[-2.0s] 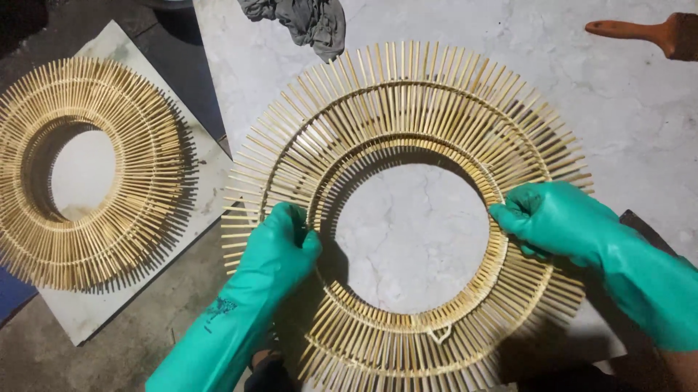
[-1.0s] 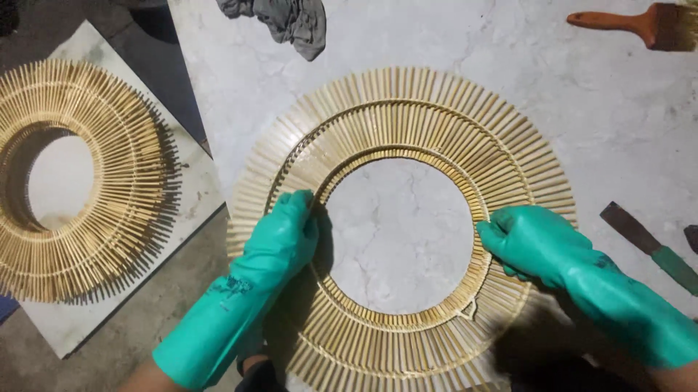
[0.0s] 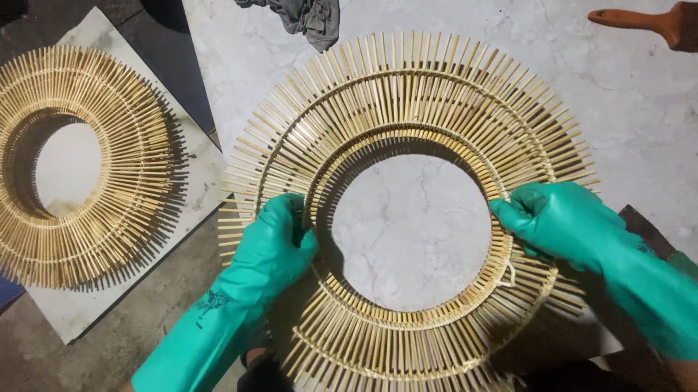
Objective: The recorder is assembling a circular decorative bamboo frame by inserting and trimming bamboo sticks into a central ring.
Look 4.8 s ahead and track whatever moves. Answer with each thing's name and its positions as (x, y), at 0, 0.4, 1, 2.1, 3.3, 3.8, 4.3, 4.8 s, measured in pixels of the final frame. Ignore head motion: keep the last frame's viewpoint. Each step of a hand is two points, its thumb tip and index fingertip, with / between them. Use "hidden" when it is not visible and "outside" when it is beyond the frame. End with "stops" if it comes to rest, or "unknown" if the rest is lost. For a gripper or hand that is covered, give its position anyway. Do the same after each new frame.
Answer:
round bamboo spoke frame: (407, 223) (403, 226) (411, 228) (493, 169) outside (631, 211) outside outside
left hand: (310, 234)/(300, 206) (318, 233)/(310, 212) (364, 286)/(382, 258) (445, 140)/(460, 120) outside unknown
right hand: (491, 206)/(526, 233) (482, 207)/(511, 229) (556, 195)/(557, 217) outside outside unknown

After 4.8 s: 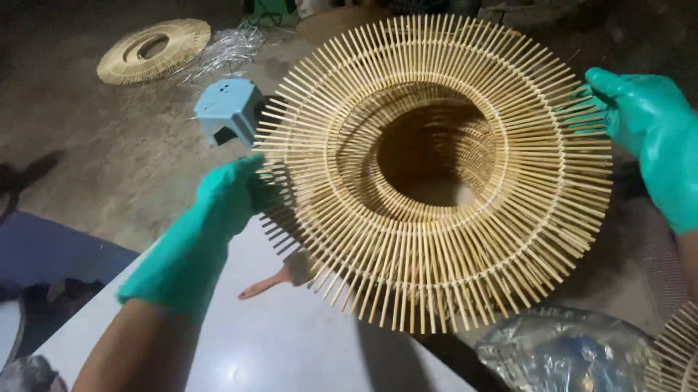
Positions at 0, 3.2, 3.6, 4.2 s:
left hand: (255, 158)/(269, 164) outside outside outside

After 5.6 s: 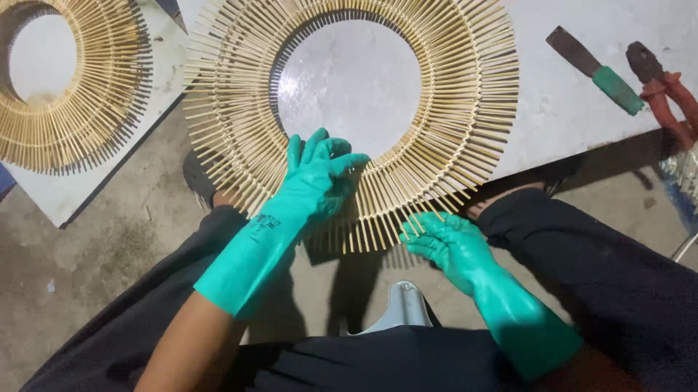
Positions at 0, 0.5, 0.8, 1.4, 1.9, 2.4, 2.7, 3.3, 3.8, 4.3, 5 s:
round bamboo spoke frame: (347, 87) (345, 79) (349, 81) (347, 80) (347, 82) (350, 86) (347, 83) (350, 81) (358, 74) (354, 78) (352, 80)
left hand: (357, 183)/(366, 162) (377, 184)/(378, 150) (365, 184)/(375, 153) (371, 184)/(374, 149) (366, 187)/(371, 153) (372, 184)/(385, 148) (366, 184)/(373, 156) (375, 184)/(383, 155) (380, 179)/(384, 147) (376, 174)/(381, 150) (376, 177)/(380, 155)
right hand: (434, 219)/(421, 216) (437, 221)/(428, 217) (415, 227)/(405, 227) (420, 230)/(411, 225) (410, 230)/(402, 230) (424, 230)/(412, 221) (420, 226)/(410, 224) (427, 223)/(416, 220) stops

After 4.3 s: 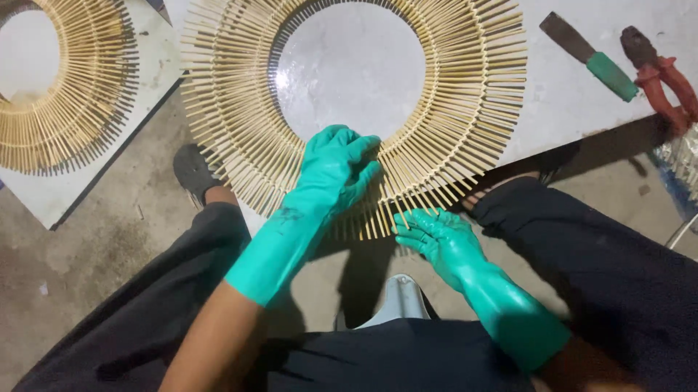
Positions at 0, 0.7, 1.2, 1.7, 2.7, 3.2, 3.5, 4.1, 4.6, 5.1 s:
left hand: (371, 167)/(376, 143) (371, 170)/(375, 148) (368, 170)/(370, 147) (372, 169)/(374, 148) (367, 174)/(370, 157) (371, 165)/(376, 150) (375, 167)/(377, 151) (373, 169)/(378, 149) (378, 165)/(385, 147) (372, 174)/(373, 151)
right hand: (426, 218)/(415, 214) (424, 220)/(413, 217) (428, 217)/(414, 213) (419, 220)/(407, 216) (429, 215)/(416, 211) (429, 217)/(414, 211) (427, 215)/(417, 210) (433, 214)/(419, 210) (436, 218)/(421, 212) (409, 227)/(398, 225)

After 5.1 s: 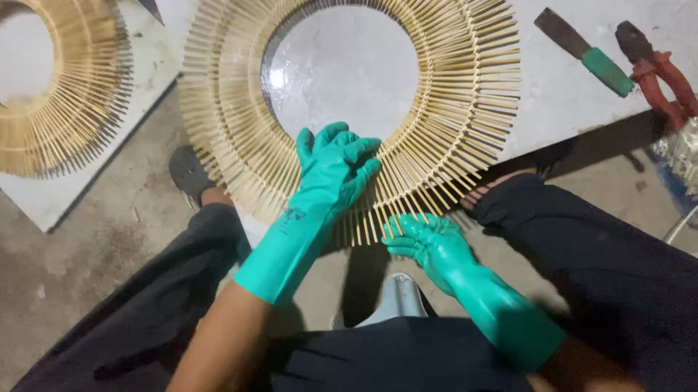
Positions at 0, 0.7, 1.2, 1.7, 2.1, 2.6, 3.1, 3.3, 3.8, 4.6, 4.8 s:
round bamboo spoke frame: (340, 74) (342, 73) (347, 67) (349, 71) (355, 69) stops
left hand: (374, 171)/(375, 148) (380, 172)/(383, 140) (376, 176)/(382, 141) (376, 178)/(379, 144) (375, 182)/(380, 145) (380, 183)/(384, 140) (382, 177)/(384, 138) (381, 176)/(383, 137) (382, 174)/(387, 137) (373, 177)/(378, 141) (371, 178)/(376, 143)
right hand: (411, 223)/(400, 221) (417, 219)/(409, 217) (426, 214)/(411, 211) (426, 215)/(412, 212) (432, 213)/(416, 210) (431, 216)/(415, 211) (430, 217)/(416, 215) (429, 221)/(419, 217) (438, 218)/(427, 213) (436, 215)/(423, 214) (429, 213)/(415, 211)

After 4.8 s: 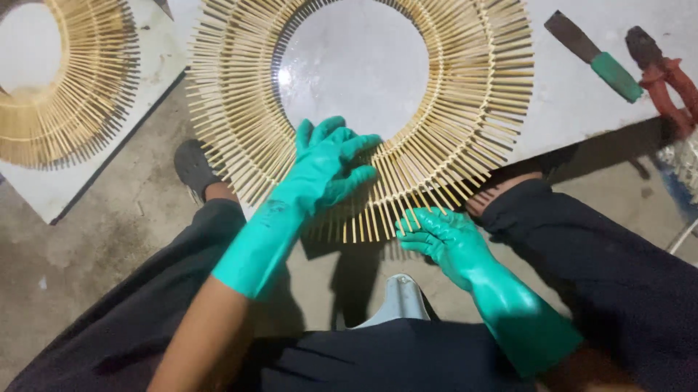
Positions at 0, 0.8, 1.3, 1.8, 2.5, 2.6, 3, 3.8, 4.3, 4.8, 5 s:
left hand: (370, 181)/(376, 146) (377, 179)/(381, 145) (382, 185)/(385, 145) (377, 178)/(380, 143) (380, 174)/(385, 138) stops
right hand: (428, 216)/(414, 214) (435, 215)/(424, 210) (439, 217)/(427, 210) (436, 217)/(427, 212) (424, 224)/(418, 223) (425, 224)/(417, 222) (421, 225)/(415, 224) (415, 223)/(408, 222) (434, 220)/(426, 215) stops

